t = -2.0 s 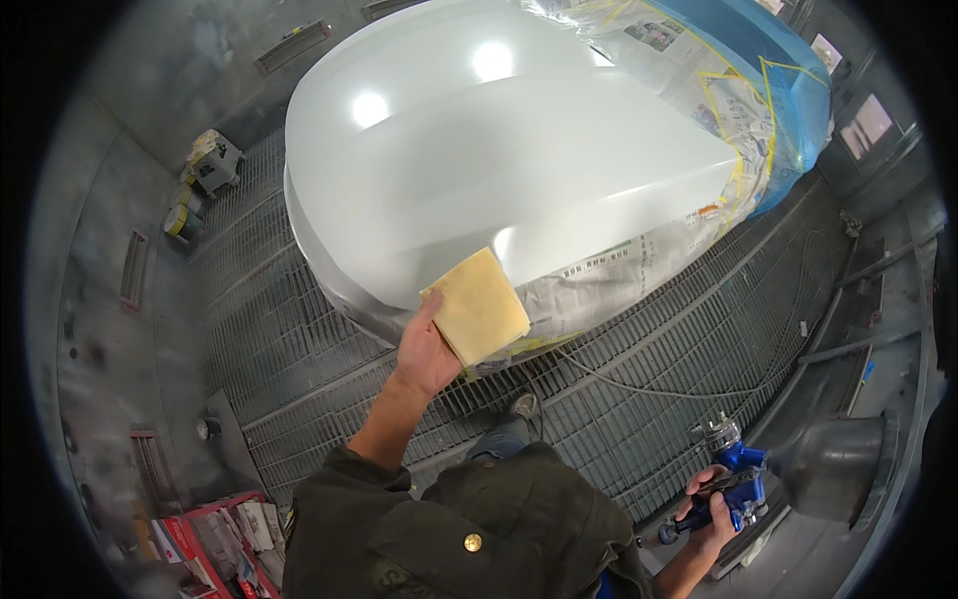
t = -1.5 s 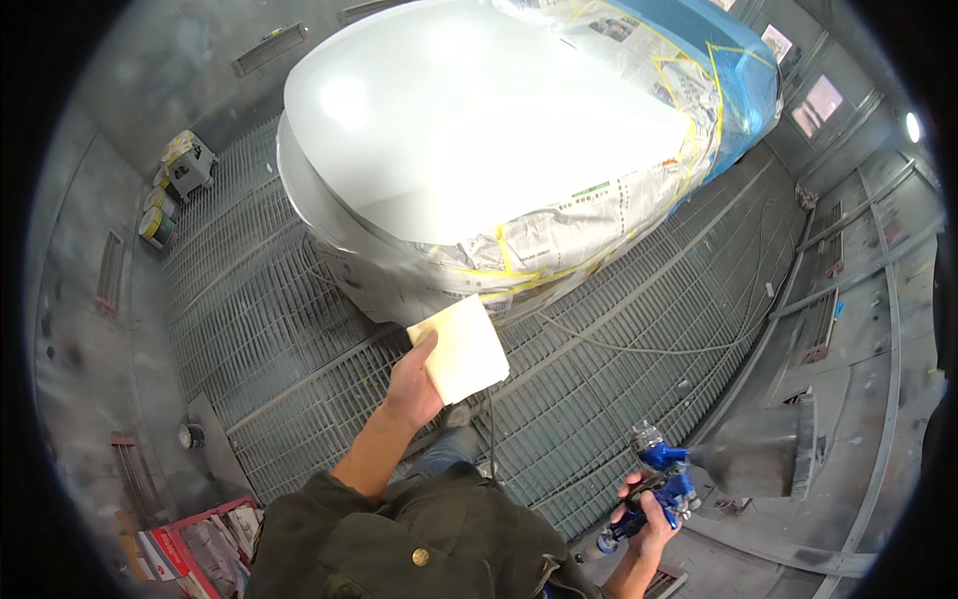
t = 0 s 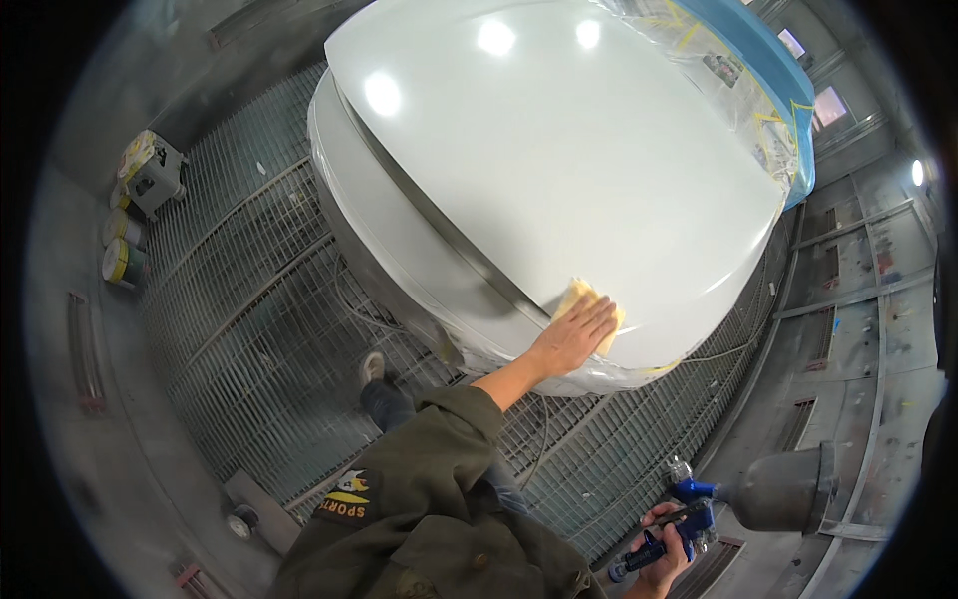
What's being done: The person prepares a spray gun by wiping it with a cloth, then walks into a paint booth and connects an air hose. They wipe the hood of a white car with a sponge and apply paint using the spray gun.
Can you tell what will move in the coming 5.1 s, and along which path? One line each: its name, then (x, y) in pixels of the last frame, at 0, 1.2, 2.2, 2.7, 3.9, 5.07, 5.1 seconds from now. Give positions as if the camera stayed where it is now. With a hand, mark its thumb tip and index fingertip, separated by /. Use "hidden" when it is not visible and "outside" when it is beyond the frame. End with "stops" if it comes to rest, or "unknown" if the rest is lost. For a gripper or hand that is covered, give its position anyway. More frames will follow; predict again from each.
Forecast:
folded yellow wiping cloth: (588, 314) (537, 261) (517, 49) (565, 140) (498, 30) (385, 27) (393, 28)
blue spray gun with grey cup: (700, 493) (548, 405) (448, 235) (405, 305) (411, 252) (191, 152) (190, 144)
left hand: (591, 332)/(612, 311) (519, 272)/(551, 278) (515, 68)/(532, 57) (541, 141)/(567, 153) (493, 46)/(512, 36) (382, 36)/(396, 26) (389, 38)/(404, 27)
right hand: (673, 523)/(668, 505) (482, 414)/(494, 409) (377, 232)/(394, 230) (344, 282)/(360, 284) (354, 243)/(367, 243) (183, 152)/(188, 151) (184, 144)/(189, 143)

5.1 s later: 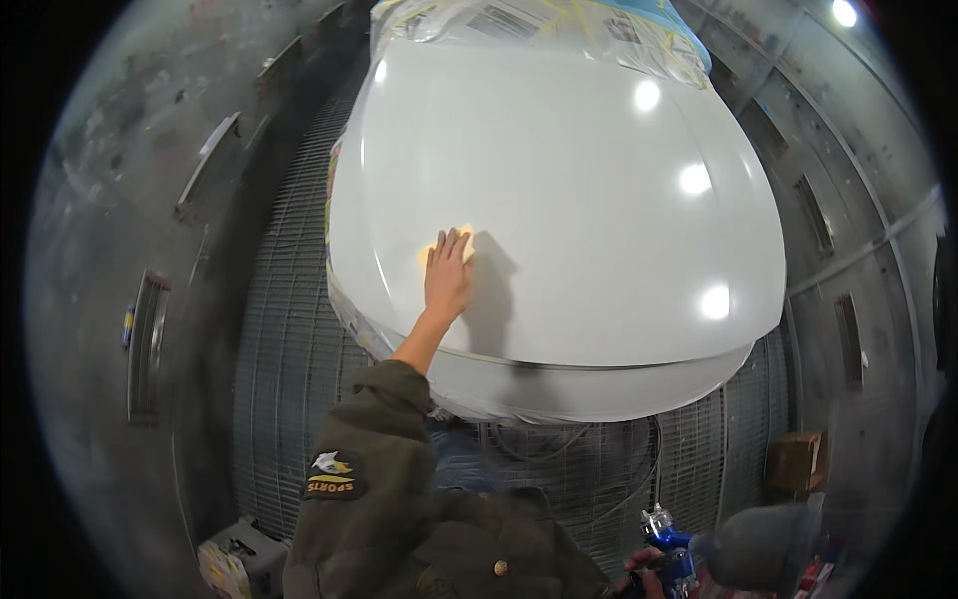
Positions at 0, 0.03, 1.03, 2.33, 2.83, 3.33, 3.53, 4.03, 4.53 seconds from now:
folded yellow wiping cloth: (448, 249) (455, 241) (385, 186) (378, 125) (356, 134) (415, 67) (409, 119) (458, 83) (528, 161)
blue spray gun with grey cup: (680, 542) (672, 546) (261, 527) (203, 209) (218, 183) (260, 148) (251, 151) (240, 170) (247, 157)
left hand: (463, 262)/(460, 237) (470, 257)/(468, 231) (385, 216)/(397, 191) (382, 137)/(388, 115) (349, 130)/(355, 144) (410, 79)/(425, 68) (390, 130)/(410, 122) (448, 95)/(462, 91) (511, 170)/(533, 168)
right hand: (650, 560)/(649, 555) (642, 561)/(640, 556) (242, 505)/(258, 506) (195, 204)/(204, 221) (209, 181)/(219, 198) (248, 144)/(256, 159) (243, 146)/(251, 159) (235, 160)/(240, 172) (249, 147)/(251, 158)

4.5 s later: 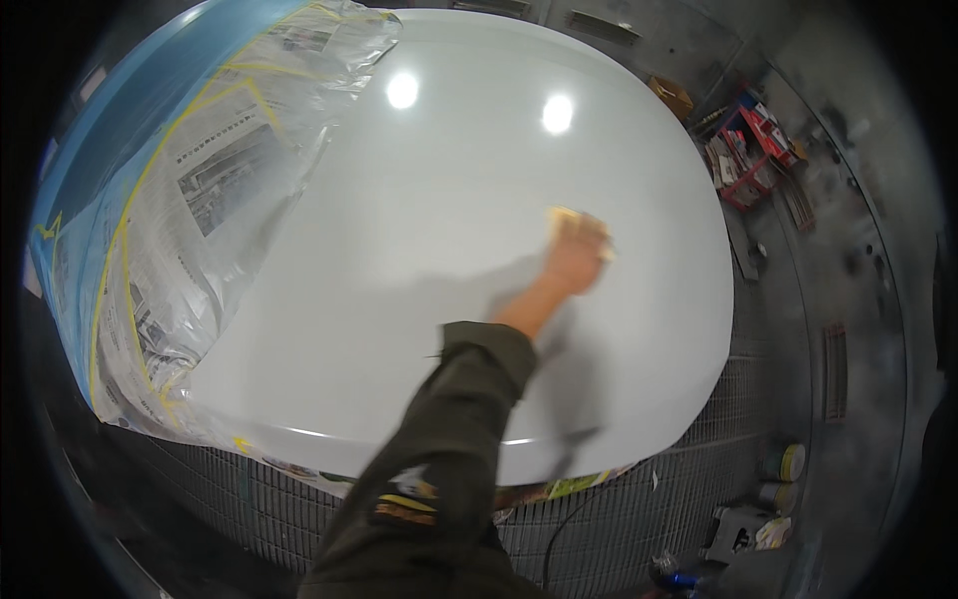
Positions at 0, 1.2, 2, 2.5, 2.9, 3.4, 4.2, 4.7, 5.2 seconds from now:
folded yellow wiping cloth: (579, 232) (599, 196) (650, 220) (682, 409) (731, 352) (686, 301) (678, 444) (718, 281) (678, 166)
blue spray gun with grey cup: (684, 581) (689, 561) (760, 541) (806, 479) (816, 419) (826, 392) (829, 340) (813, 255) (771, 193)
left hand: (594, 255)/(596, 231) (601, 211)/(606, 194) (663, 239)/(664, 219) (683, 433)/(696, 409) (730, 359)/(726, 355) (689, 316)/(692, 298) (685, 439)/(674, 428) (724, 286)/(714, 280) (682, 165)/(676, 170)
right hand: (655, 598)/(656, 590) (654, 583)/(653, 579) (749, 558)/(743, 555) (803, 495)/(796, 487) (816, 436)/(807, 428) (826, 405)/(816, 408) (833, 356)/(820, 348) (819, 269)/(810, 268) (779, 201)/(771, 198)

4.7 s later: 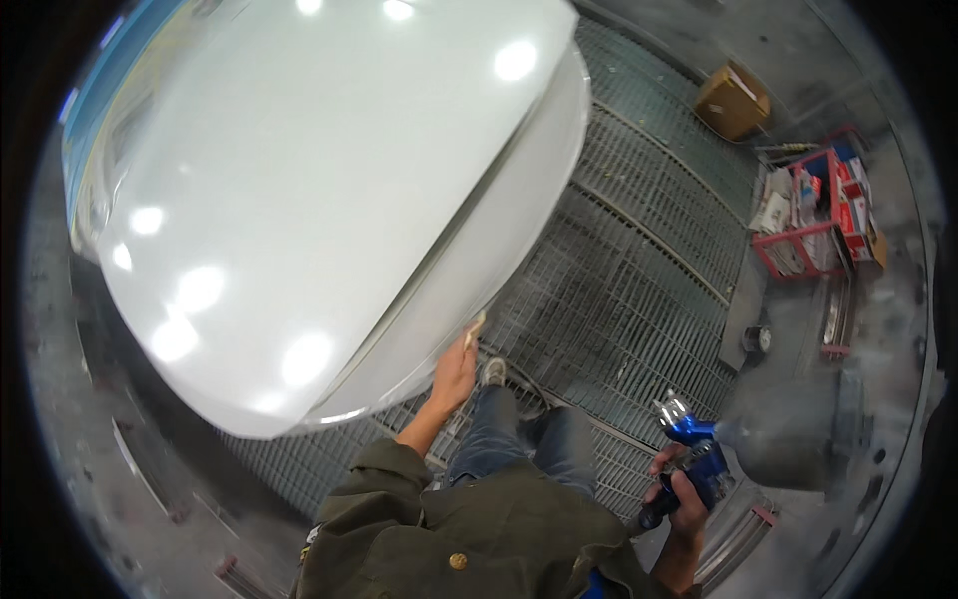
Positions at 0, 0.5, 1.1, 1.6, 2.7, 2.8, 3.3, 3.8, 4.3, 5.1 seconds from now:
folded yellow wiping cloth: (474, 328) (574, 127) (556, 37) (548, 129) (553, 297) (616, 246) (752, 211) (803, 150) (840, 150) (846, 170)
blue spray gun with grey cup: (699, 433) (730, 242) (749, 194) (749, 182) (769, 205) (799, 213) (861, 254) (884, 241) (885, 233) (886, 242)
left hand: (471, 342)/(471, 322) (576, 127)/(569, 134) (553, 53)/(562, 39) (553, 146)/(566, 130) (512, 319)/(521, 287) (580, 264)/(585, 234) (747, 197)/(743, 198) (804, 146)/(799, 144) (841, 145)/(838, 144) (848, 168)/(846, 167)
right hand: (676, 473)/(669, 449) (732, 266)/(722, 251) (754, 200)/(743, 203) (753, 195)/(738, 194) (777, 252)/(759, 219) (803, 250)/(788, 206) (859, 268)/(861, 249) (882, 240)/(878, 238) (887, 230)/(880, 230) (888, 234)/(877, 233)

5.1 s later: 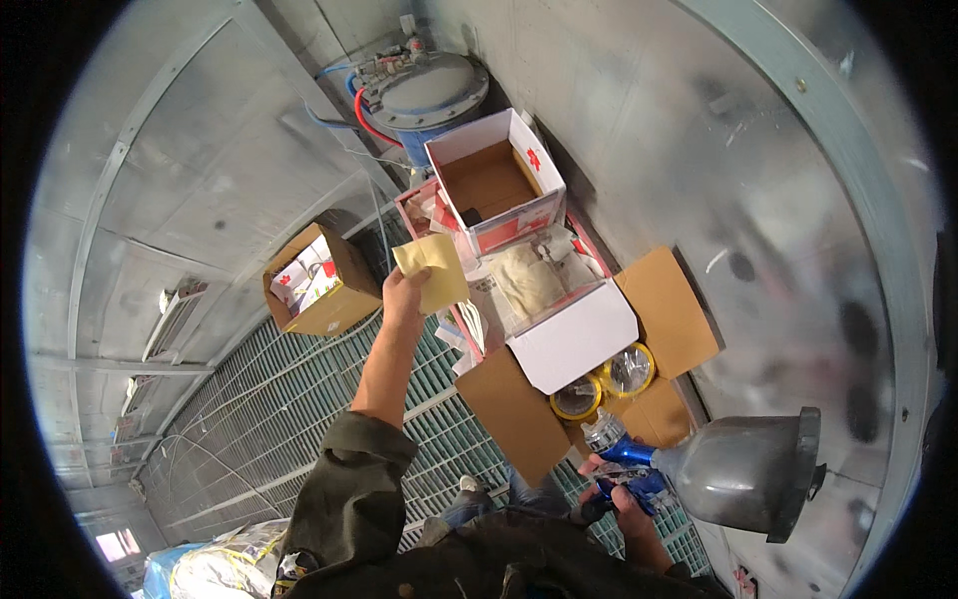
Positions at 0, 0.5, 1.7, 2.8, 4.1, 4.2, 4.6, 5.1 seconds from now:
folded yellow wiping cloth: (433, 271) (433, 260) (448, 251) (457, 269) hidden hidden hidden hidden
blue spray gun with grey cup: (641, 457) (632, 447) (635, 457) (608, 454) outside outside outside hidden
long grey air hose: (225, 472) (225, 472) (225, 472) (225, 472) (225, 472) (225, 472) (225, 472) outside
left hand: (427, 268)/(426, 257) (428, 262)/(424, 251) (435, 251)/(436, 239) (436, 318)/(431, 308) outside outside outside outside
right hand: (617, 489)/(595, 455) (614, 481)/(591, 448) (618, 489)/(594, 454) (585, 481)/(566, 457) outside outside outside unknown

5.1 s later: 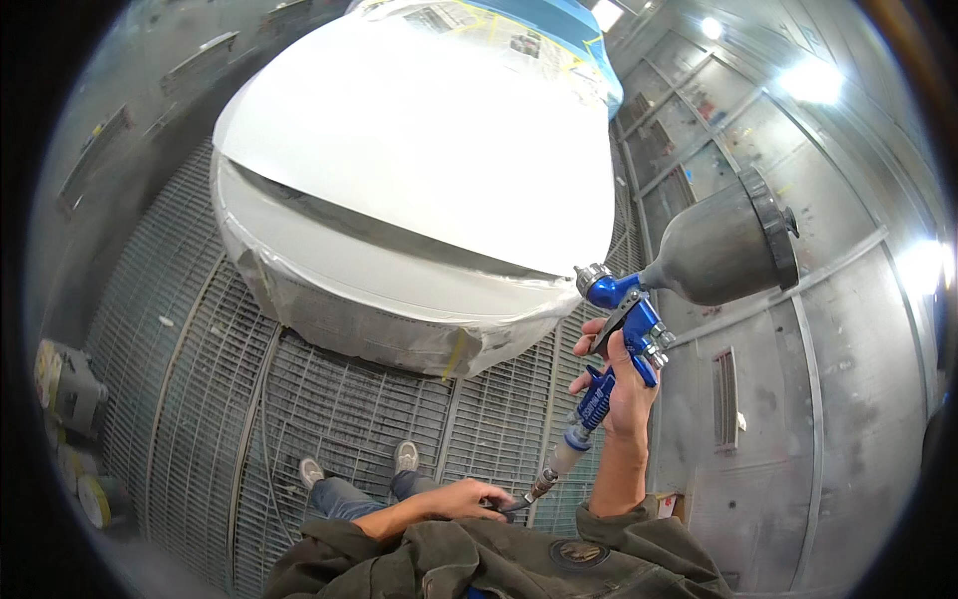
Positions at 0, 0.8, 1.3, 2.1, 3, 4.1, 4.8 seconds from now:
blue spray gun with grey cup: (626, 289) (675, 411) (684, 433) (687, 468) (632, 429) (625, 376) (744, 387)
long grey air hose: (506, 508) (411, 539) (413, 535) (422, 521) (402, 538) (389, 495) (569, 476)
left hand: (502, 522)/(514, 502) (347, 506)/(340, 503) (353, 498)/(345, 494) (355, 494)/(344, 496) (393, 496)/(407, 473) (580, 467)/(553, 479) (726, 440)/(721, 425)
right hand: (617, 335)/(605, 321) (625, 490)/(610, 449) (635, 504)/(631, 450) (618, 541)/(626, 467) (566, 481)/(595, 436) (647, 504)/(680, 476) (722, 473)/(726, 469)

